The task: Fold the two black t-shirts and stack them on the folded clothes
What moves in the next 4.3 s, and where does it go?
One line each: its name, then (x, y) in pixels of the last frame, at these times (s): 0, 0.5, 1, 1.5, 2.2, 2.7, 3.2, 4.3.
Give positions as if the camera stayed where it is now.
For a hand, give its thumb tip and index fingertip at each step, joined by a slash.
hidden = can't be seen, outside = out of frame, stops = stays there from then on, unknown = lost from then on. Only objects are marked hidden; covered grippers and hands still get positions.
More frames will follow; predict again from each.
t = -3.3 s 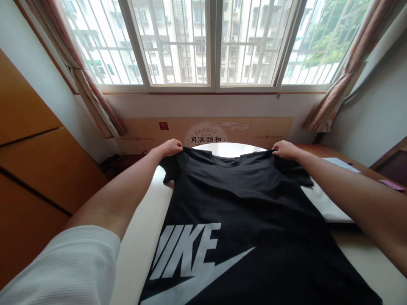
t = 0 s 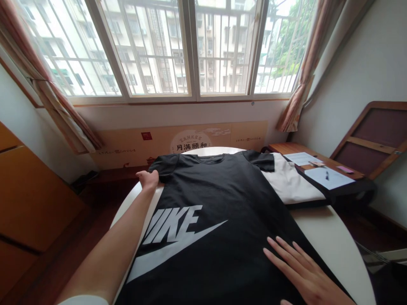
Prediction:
black Nike t-shirt: (223, 222) (223, 220) (224, 219) (218, 222) (209, 226) (209, 230) (204, 224) (206, 208)
left hand: (158, 171)/(147, 166) (199, 182)/(199, 168) (209, 195)/(208, 180) (209, 195)/(206, 178) (206, 192)/(203, 177) (206, 190)/(203, 176) (201, 182)/(203, 172) unknown
right hand: (281, 289)/(263, 251) (266, 185)/(261, 174) (264, 158)/(267, 159) unknown

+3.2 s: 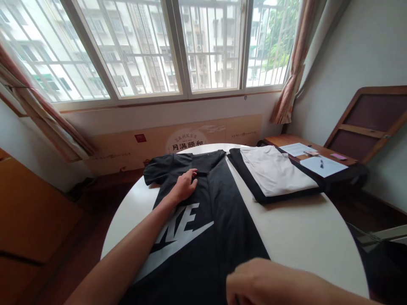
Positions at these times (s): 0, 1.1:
black Nike t-shirt: (203, 222) (204, 206)

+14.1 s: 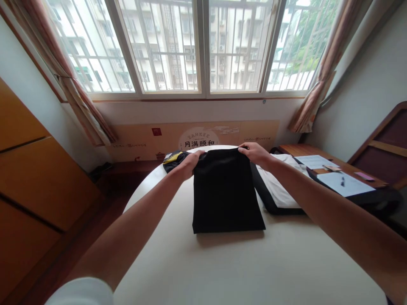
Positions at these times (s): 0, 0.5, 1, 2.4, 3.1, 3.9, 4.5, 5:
black Nike t-shirt: (226, 191) (217, 197) (219, 241) (224, 234) (239, 239) (240, 259) (270, 241) (299, 172)
left hand: (207, 154)/(206, 160) (202, 190)/(199, 186) (207, 191)/(204, 184) (201, 187)/(202, 180) (200, 187)/(204, 184) (207, 192)/(205, 191) (227, 199)/(222, 199) (268, 143)/(259, 143)
right hand: (237, 149)/(237, 152) (219, 213)/(219, 194) (229, 269)/(223, 233) outside/(173, 289) (227, 203)/(226, 188) (241, 196)/(243, 194) (265, 196)/(261, 186) (295, 137)/(310, 124)

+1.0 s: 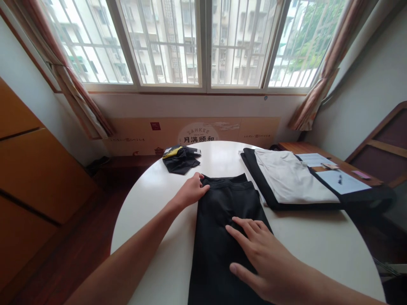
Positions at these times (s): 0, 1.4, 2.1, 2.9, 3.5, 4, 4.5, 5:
black Nike t-shirt: (228, 233) (230, 226) (245, 231) (249, 251) (298, 231) (305, 166) (315, 178) (312, 180)
left hand: (209, 184)/(205, 178) (202, 181)/(203, 174) (201, 180)/(204, 178) (209, 186)/(206, 185) (230, 193)/(224, 192) (272, 138)/(262, 137) (293, 218)/(283, 192) (191, 169)/(193, 165)
right hand: (231, 261)/(225, 226) outside/(176, 280) (229, 197)/(227, 182) (243, 191)/(245, 189) (268, 190)/(265, 180) (298, 132)/(314, 119) (268, 166)/(272, 159) (270, 167)/(272, 161)

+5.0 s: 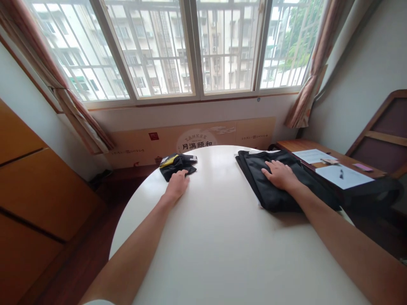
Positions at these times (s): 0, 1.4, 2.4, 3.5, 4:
black t-shirt with yellow and white print: (176, 166) (211, 199) (215, 194) (206, 217) (208, 210)
left hand: (186, 178)/(188, 173) (168, 171)/(166, 174) (174, 156)/(173, 165) (214, 180)/(217, 192) (186, 173)/(187, 172)
right hand: (263, 168)/(266, 162) (247, 200)/(260, 204) (259, 168)/(261, 170) (219, 209)/(211, 184) (218, 209)/(215, 202)

